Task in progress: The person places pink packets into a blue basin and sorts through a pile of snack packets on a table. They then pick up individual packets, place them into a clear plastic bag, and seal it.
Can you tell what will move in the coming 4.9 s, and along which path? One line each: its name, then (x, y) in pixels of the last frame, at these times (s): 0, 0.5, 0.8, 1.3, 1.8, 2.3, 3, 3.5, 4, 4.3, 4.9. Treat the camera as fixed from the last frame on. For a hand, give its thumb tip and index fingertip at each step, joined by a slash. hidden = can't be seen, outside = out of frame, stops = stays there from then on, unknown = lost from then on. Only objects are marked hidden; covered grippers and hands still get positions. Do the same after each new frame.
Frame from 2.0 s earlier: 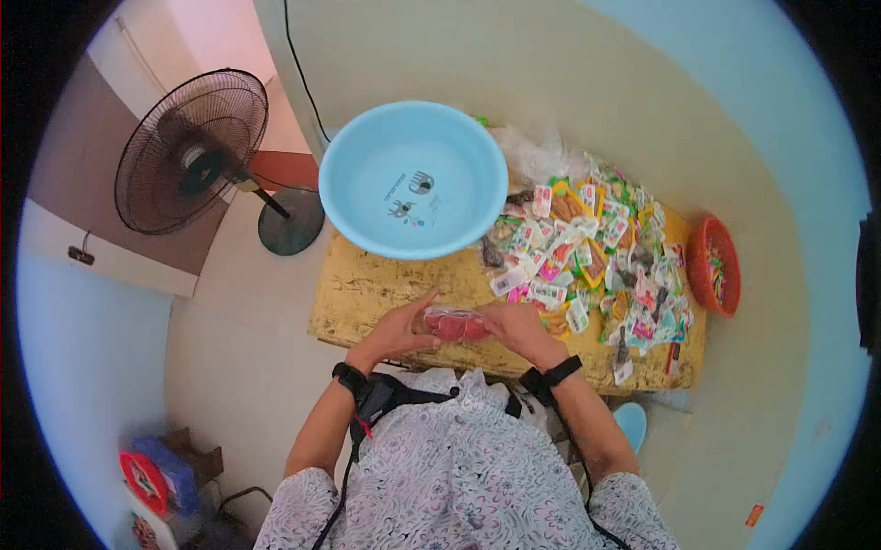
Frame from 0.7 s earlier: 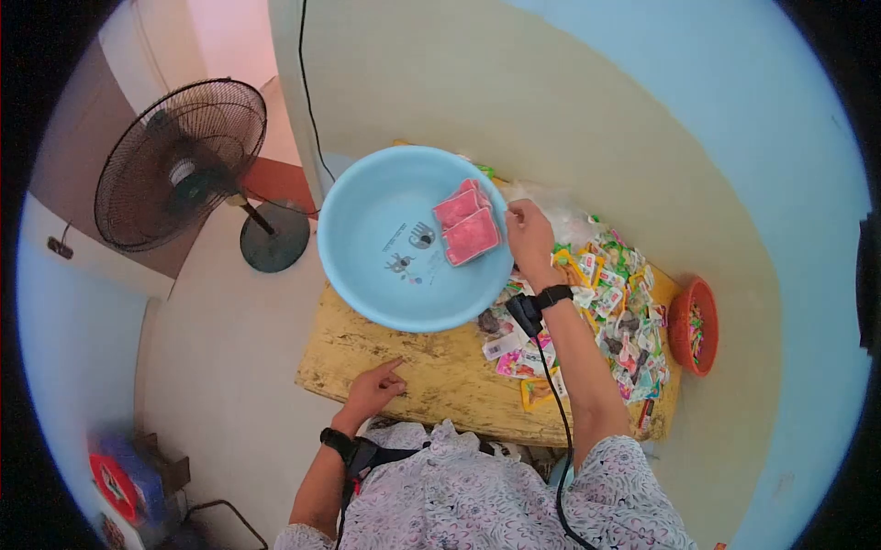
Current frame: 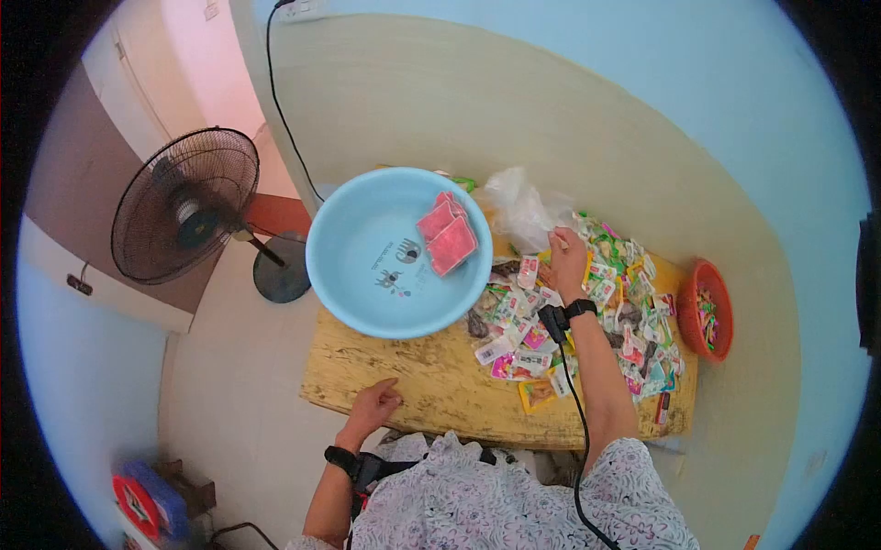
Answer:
clear plastic bag: (523, 210) (559, 250) (490, 355) (444, 399) (436, 398) (437, 390) (438, 391) (448, 406) (443, 422) (384, 403) (454, 409)
clear plastic bag: (523, 210) (553, 245) (494, 349) (532, 382) (542, 332) (544, 218) (529, 225) stops
left hand: (399, 401)/(396, 380) (456, 393)/(454, 373) (472, 365)/(479, 358) (405, 395)/(407, 387) (395, 396)/(396, 393) (396, 395)/(398, 390) (397, 393)/(397, 390) (409, 396)/(405, 389) (437, 409)/(429, 401) (401, 424)/(393, 413) (425, 395)/(425, 386)
right hand: (552, 234)/(552, 234) (587, 280)/(588, 275) (521, 397)/(524, 392) (532, 419)/(536, 418) (571, 343)/(576, 330) (530, 233)/(530, 224) (501, 263)/(494, 251) (497, 401)/(496, 395) (438, 439)/(439, 403) (392, 447)/(366, 415) (512, 379)/(519, 369)

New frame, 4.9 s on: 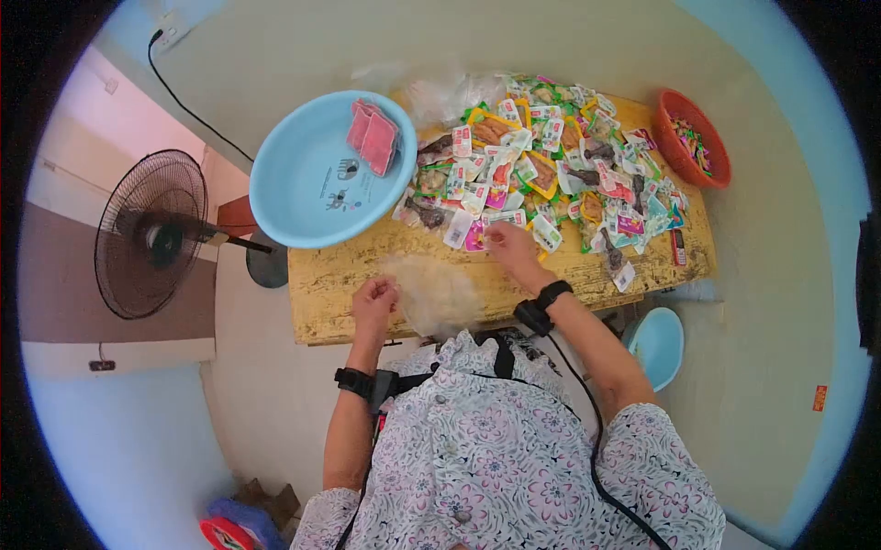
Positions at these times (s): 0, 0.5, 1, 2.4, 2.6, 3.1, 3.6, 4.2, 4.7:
clear plastic bag: (432, 294) (459, 282) (453, 281) (436, 276) (433, 280) (441, 304) (437, 311) (429, 259) (434, 256)
pink and white snack packet: (493, 227) (493, 227) (494, 217) (471, 249) (461, 238) (448, 243) (464, 274) (445, 282) (447, 278)
left hand: (395, 288)/(394, 280) (417, 282)/(417, 279) (401, 276)/(401, 274) (420, 276)/(415, 272) (421, 280)/(422, 266) (425, 284)/(430, 286) (431, 308)/(418, 306) (405, 257)/(408, 262) (419, 253)/(420, 263)
right hand: (484, 246)/(489, 234) (510, 237)/(514, 211) (506, 213)/(519, 202) (514, 233)/(515, 233) (508, 244)/(509, 246) (472, 287)/(479, 285) (475, 244)/(471, 225) (486, 288)/(492, 267) (479, 296)/(475, 283)

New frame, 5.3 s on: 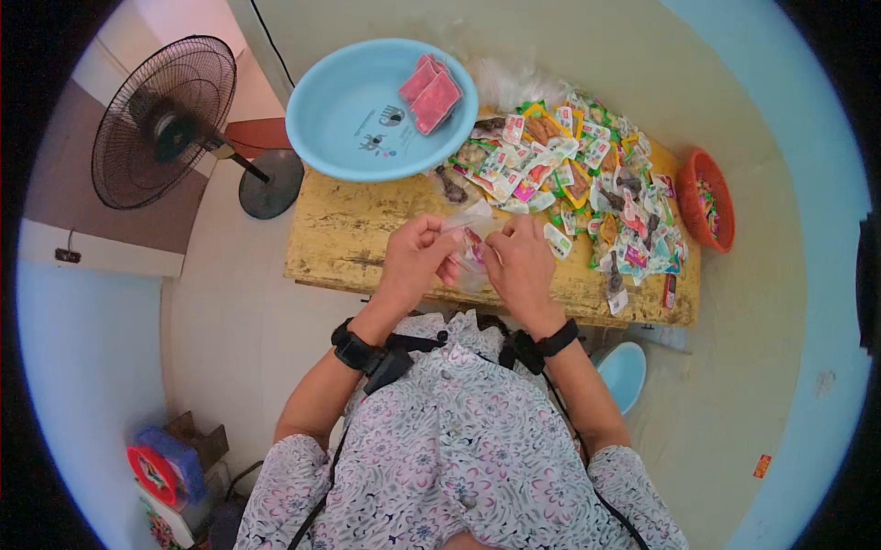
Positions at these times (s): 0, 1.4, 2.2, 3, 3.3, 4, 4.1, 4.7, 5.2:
clear plastic bag: (471, 245) (481, 254) (455, 232) (463, 223) (471, 220) (487, 217) stops
pink and white snack packet: (474, 249) (484, 250) (464, 231) (472, 224) (487, 217) (541, 228) stops
pink and white snack packet: (533, 177) (533, 177) (533, 177) (533, 177) (537, 177) (511, 237) (506, 236) (519, 249) (515, 262)
left hand: (459, 234)/(454, 235) (448, 231)/(447, 231) (404, 219)/(401, 209) (430, 240)/(428, 228) (440, 231)/(438, 223) (494, 236)/(494, 224) (489, 236)/(489, 225) (511, 260)/(505, 248) (509, 265)/(506, 261)
right hand: (486, 248)/(495, 246) (487, 258)/(491, 257) (473, 254)/(473, 247) (532, 181)/(535, 185) (545, 176)/(546, 183) (540, 222)/(538, 213) (537, 235)/(532, 223) (519, 258)/(517, 251) (519, 267)/(514, 264)

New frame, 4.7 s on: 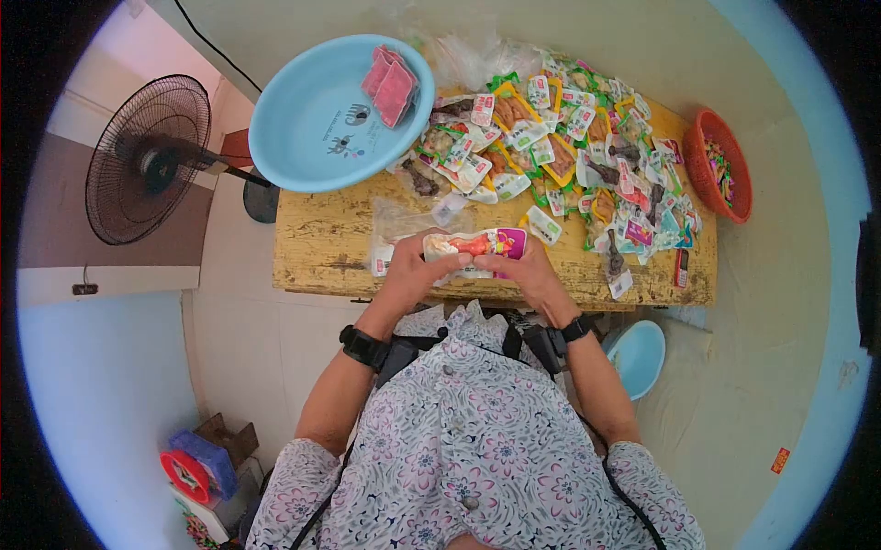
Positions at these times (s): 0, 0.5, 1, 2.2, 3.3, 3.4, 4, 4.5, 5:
clear plastic bag: (407, 231) (407, 231) (419, 233) (407, 237) (431, 227) (434, 228) (435, 232) (435, 230) (416, 234)
pink and white snack packet: (391, 258) (391, 258) hidden (378, 257) (422, 244) (425, 243) (428, 247) (430, 245) (400, 248)
pink and white snack packet: (475, 247) (473, 261) (526, 243) (426, 227) (415, 211) stops
pink and white snack packet: hidden hidden hidden hidden (456, 148) (456, 148) (466, 150) (508, 148) (472, 231)
left hand: (466, 260)/(463, 247) (466, 266)/(467, 259) (443, 254)/(430, 243) (465, 265)/(460, 257) (415, 259)/(427, 235) (415, 258)/(428, 234) (419, 258)/(428, 234) (427, 238)/(425, 210) (477, 230)/(475, 211)
right hand: (477, 257)/(478, 248) (477, 267)/(475, 262) (537, 250)/(535, 241) (449, 245)/(441, 241) (480, 254)/(469, 253) (493, 228)/(483, 230) (483, 139)/(485, 149) (545, 157)/(546, 156) (491, 195)/(488, 180)

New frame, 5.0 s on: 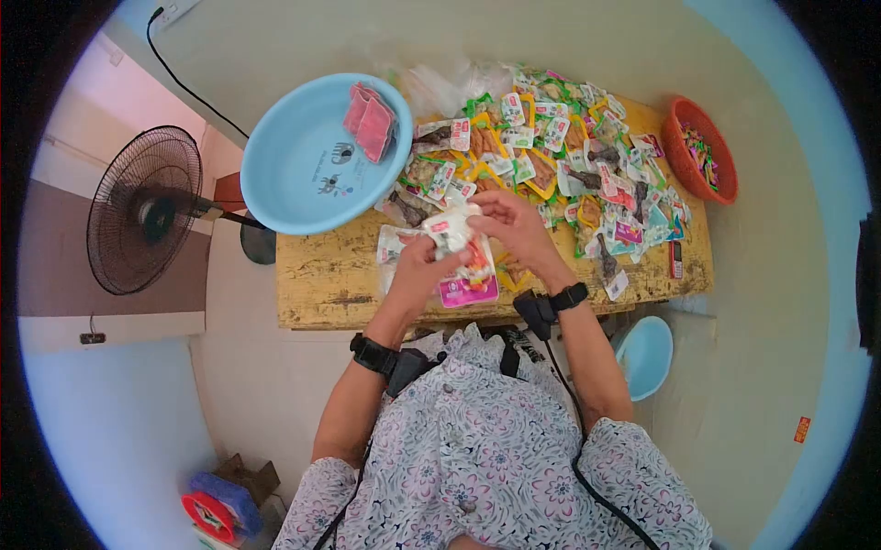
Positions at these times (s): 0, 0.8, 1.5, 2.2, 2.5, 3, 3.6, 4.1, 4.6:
clear plastic bag: (409, 264) (432, 261) (431, 263) (423, 263) (412, 266) stops
pink and white snack packet: (461, 256) (532, 265) (514, 275) (492, 274) (465, 269) (438, 263) (414, 287) stops
left hand: (466, 254)/(462, 236) (471, 292)/(453, 281) (470, 293)/(457, 281) (458, 282)/(455, 280) (464, 280)/(458, 275) (462, 281)/(459, 274) (402, 303)/(406, 290) (399, 304)/(407, 290) (398, 307)/(398, 280)
right hand: (474, 219)/(471, 205) (545, 269)/(545, 259) (528, 277)/(527, 266) (505, 276)/(502, 262) (483, 273)/(475, 260) (458, 268)/(448, 259) (445, 269)/(438, 265) (446, 245)/(436, 232) (437, 253)/(443, 259)

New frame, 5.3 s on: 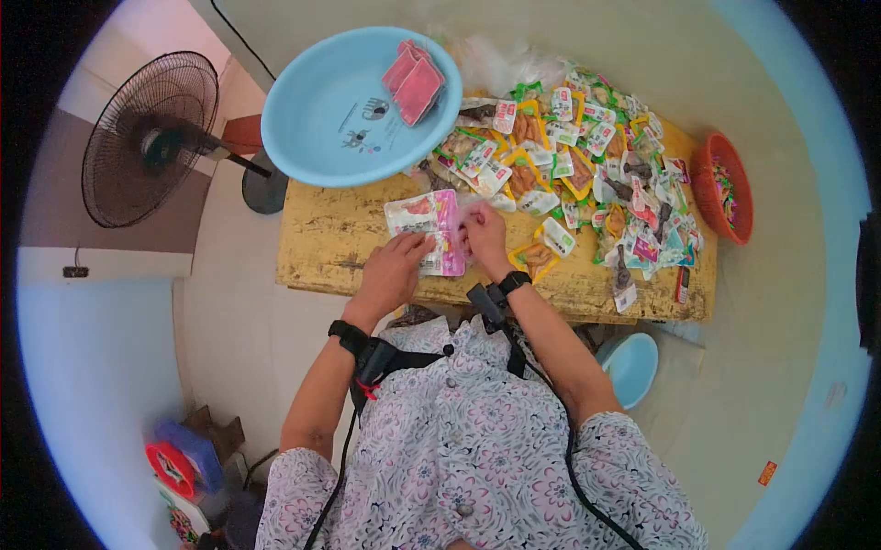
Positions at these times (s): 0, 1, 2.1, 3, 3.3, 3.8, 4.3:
clear plastic bag: (431, 232) (444, 231) stops
left hand: (411, 270)/(432, 242) (419, 269)/(430, 238) (420, 262)/(426, 240) (431, 264)/(430, 235) stops
right hand: (466, 215)/(464, 214) (545, 242)/(542, 240) (577, 242)/(575, 239) (653, 223)/(659, 215) (649, 191)/(651, 183) (602, 128)/(616, 124) (572, 133)/(576, 124)

